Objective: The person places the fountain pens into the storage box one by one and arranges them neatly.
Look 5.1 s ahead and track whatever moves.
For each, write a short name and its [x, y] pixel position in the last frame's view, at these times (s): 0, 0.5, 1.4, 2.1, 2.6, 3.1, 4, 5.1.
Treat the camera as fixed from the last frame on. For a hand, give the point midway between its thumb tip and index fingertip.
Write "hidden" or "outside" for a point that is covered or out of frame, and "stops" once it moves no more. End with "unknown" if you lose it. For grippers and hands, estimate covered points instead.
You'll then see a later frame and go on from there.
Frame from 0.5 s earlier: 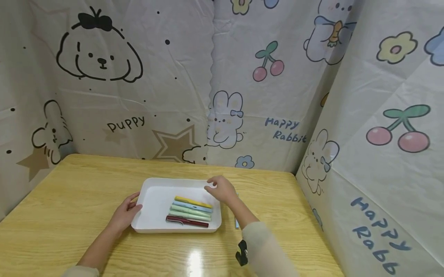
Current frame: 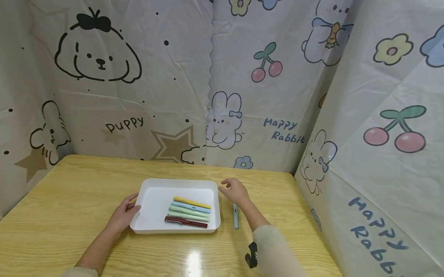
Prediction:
light blue fountain pen: [235, 212] [235, 212] [235, 212] [234, 210] [236, 203] [237, 201] [231, 191] [212, 187]
right hand: [220, 184] [229, 189] [235, 197] [234, 199] [235, 200] [235, 198] [228, 191] [213, 187]

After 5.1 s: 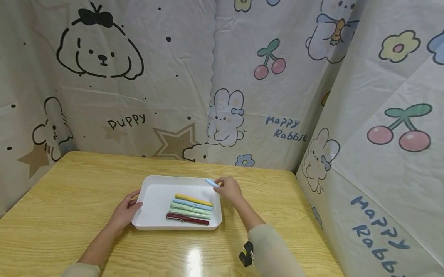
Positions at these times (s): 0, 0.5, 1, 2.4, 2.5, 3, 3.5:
light blue fountain pen: [216, 185] [207, 183] [196, 184] [188, 190] [188, 190] [190, 192] hidden
right hand: [214, 185] [205, 182] [194, 182] [187, 188] stops

